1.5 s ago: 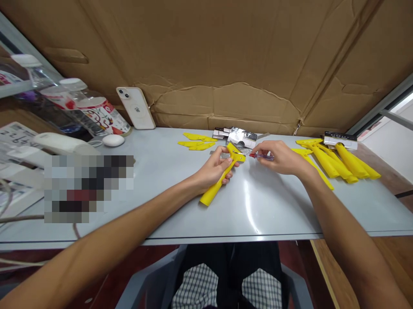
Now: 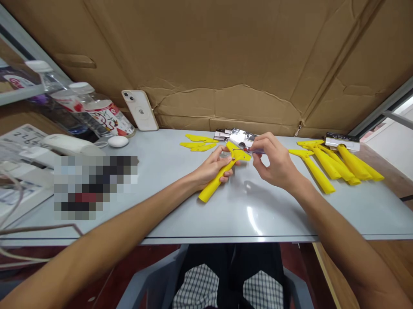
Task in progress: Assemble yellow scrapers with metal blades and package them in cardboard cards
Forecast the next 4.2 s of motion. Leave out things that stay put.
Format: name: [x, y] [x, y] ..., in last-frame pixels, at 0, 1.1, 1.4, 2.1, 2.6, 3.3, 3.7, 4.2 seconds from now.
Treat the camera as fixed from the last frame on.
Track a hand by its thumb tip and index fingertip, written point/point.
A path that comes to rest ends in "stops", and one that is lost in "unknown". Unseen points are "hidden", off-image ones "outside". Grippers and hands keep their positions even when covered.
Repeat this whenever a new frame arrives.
right hand: [255, 155]/[249, 153] [254, 150]/[259, 151] [257, 153]/[256, 148] [256, 150]/[258, 152] [258, 151]/[258, 152] [254, 152]/[254, 153] [258, 150]/[258, 151] [257, 150]/[259, 151]

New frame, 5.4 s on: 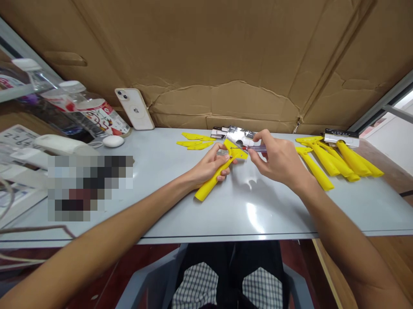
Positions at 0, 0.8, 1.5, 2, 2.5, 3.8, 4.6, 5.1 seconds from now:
yellow scraper with blade: [217, 174] [217, 174] [216, 174] [217, 174] [221, 170] [229, 162] [254, 138] [255, 137]
small screwdriver: [256, 149] [255, 146] [256, 148] [249, 156] [272, 154] [276, 155] hidden hidden
black and white cardboard card: [239, 136] [239, 136] [239, 136] [239, 136] [239, 136] [239, 136] [236, 135] [235, 126]
left hand: [236, 154]/[226, 152] [235, 154]/[226, 152] [236, 154]/[226, 152] [236, 153]/[227, 151] [232, 153]/[232, 146] [228, 147]/[227, 141] [231, 139]/[226, 131] [230, 130]/[227, 126]
right hand: [252, 150]/[254, 145] [252, 148]/[254, 147] [251, 149]/[255, 150] [254, 162]/[246, 160] [277, 157]/[275, 155] [226, 171]/[226, 162] [244, 147]/[253, 143] [247, 143]/[254, 141]

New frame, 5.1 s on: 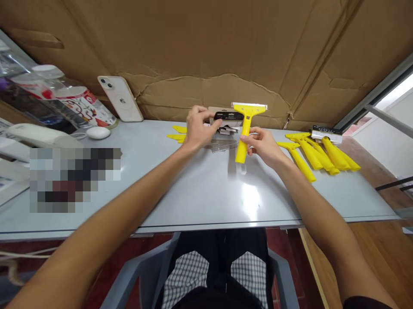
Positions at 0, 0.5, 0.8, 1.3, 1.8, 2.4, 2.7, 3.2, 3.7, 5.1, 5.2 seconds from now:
yellow scraper with blade: [245, 131] [243, 133] [246, 129] [241, 132] [255, 123] [265, 123] [261, 127] [258, 127] [257, 129] [246, 135] [245, 135]
black and white cardboard card: [226, 120] [228, 143] [224, 137] [213, 128] [226, 156] [213, 139] [219, 137] [225, 133] [229, 138] [234, 158] [234, 158]
left hand: [221, 124]/[218, 120] [229, 159]/[233, 157] [225, 145]/[223, 134] [210, 130]/[206, 125] [215, 152]/[220, 149] [205, 138]/[205, 128] [222, 137]/[227, 133] [228, 149]/[220, 130] [232, 154]/[222, 132] [234, 160]/[228, 136] [233, 161]/[229, 136]
right hand: [236, 137]/[244, 136] [239, 134]/[242, 135] [238, 137]/[242, 132] [233, 140]/[237, 137] [244, 126]/[253, 128] [249, 122]/[258, 126] [245, 125]/[254, 128] [244, 127]/[251, 129] [240, 130]/[249, 132] [232, 144]/[236, 142] [234, 140]/[237, 140]

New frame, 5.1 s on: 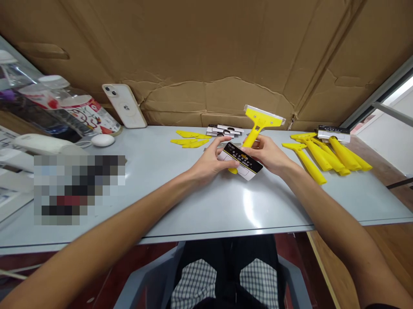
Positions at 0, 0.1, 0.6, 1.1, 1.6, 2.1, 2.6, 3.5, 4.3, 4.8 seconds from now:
yellow scraper with blade: [252, 137] [252, 137] [233, 157] [223, 145] [224, 159] [234, 175] [233, 190] [235, 186] [235, 186] [242, 196]
black and white cardboard card: [241, 161] [241, 161] [235, 152] [221, 136] [214, 132] [232, 145] [232, 162] [234, 163] [234, 163] [234, 167]
left hand: [241, 164]/[233, 139] [240, 165]/[234, 139] [237, 155]/[229, 135] [225, 139]/[212, 123] [219, 137]/[209, 124] [223, 149]/[223, 139] [222, 161]/[224, 154] [217, 185]/[215, 168] stops
right hand: [238, 148]/[242, 146] [240, 143]/[243, 143] [247, 134]/[248, 137] [226, 167]/[225, 147] [226, 177]/[225, 146] [240, 145]/[244, 143] [244, 155]/[244, 158] [251, 184]/[255, 165] [247, 177]/[250, 171] [241, 187]/[237, 179]

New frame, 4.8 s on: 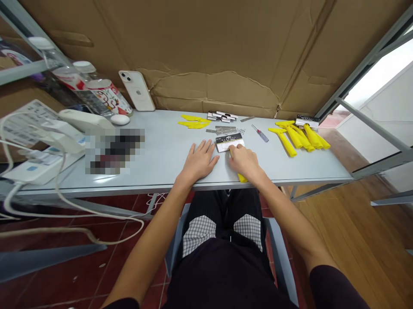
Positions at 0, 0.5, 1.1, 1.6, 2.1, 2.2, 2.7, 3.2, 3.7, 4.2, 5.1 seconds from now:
yellow scraper with blade: [236, 159] [274, 155] [309, 133] [306, 133] [295, 134] stops
black and white cardboard card: [230, 142] [265, 139] [302, 120] [299, 120] [294, 123] stops
yellow scraper handle: [285, 142] [285, 142] [285, 142] [285, 142] [285, 142] [285, 142] [284, 142] [274, 142] [272, 140] [232, 150] [228, 159]
yellow scraper handle: [292, 136] [292, 136] [292, 136] [292, 136] [292, 140] [293, 140] [290, 141] [281, 139] [276, 138] stops
yellow scraper handle: [300, 136] [300, 136] [300, 136] [300, 136] [296, 138] [297, 138] [294, 139] [288, 138] [284, 138] stops
left hand: [217, 156]/[214, 145] [217, 156]/[214, 145] [216, 156]/[214, 146] [217, 156]/[215, 146] [217, 156]/[214, 146] [217, 156]/[214, 146] [216, 156]/[215, 146] [217, 156]/[214, 146] [216, 157]/[215, 146] [221, 141]/[219, 132] [184, 91]/[195, 99]
right hand: [235, 156]/[231, 152] [273, 154]/[269, 145] [299, 126]/[307, 122] [298, 126]/[302, 124] [280, 131]/[289, 128] [280, 131]/[288, 129] [276, 132]/[283, 131] [269, 138]/[280, 139] [270, 142]/[277, 144] [234, 160]/[240, 159] [252, 108]/[244, 116]

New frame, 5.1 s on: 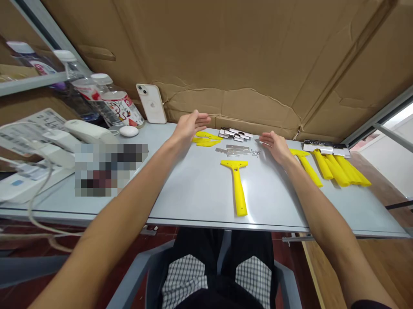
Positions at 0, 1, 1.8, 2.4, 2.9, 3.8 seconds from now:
metal blade strip: hidden [235, 152] [234, 152] [240, 144] [238, 148] [248, 144]
left hand: [199, 108]/[210, 116] [206, 143]/[205, 141] [222, 151]/[218, 151] [229, 145]/[228, 149] [229, 143]/[231, 144] [240, 156]/[238, 152]
right hand: [272, 129]/[261, 137] [265, 144]/[264, 148] [250, 154]/[246, 151] [252, 144]/[249, 146] [244, 149]/[248, 151] [247, 146]/[248, 143]

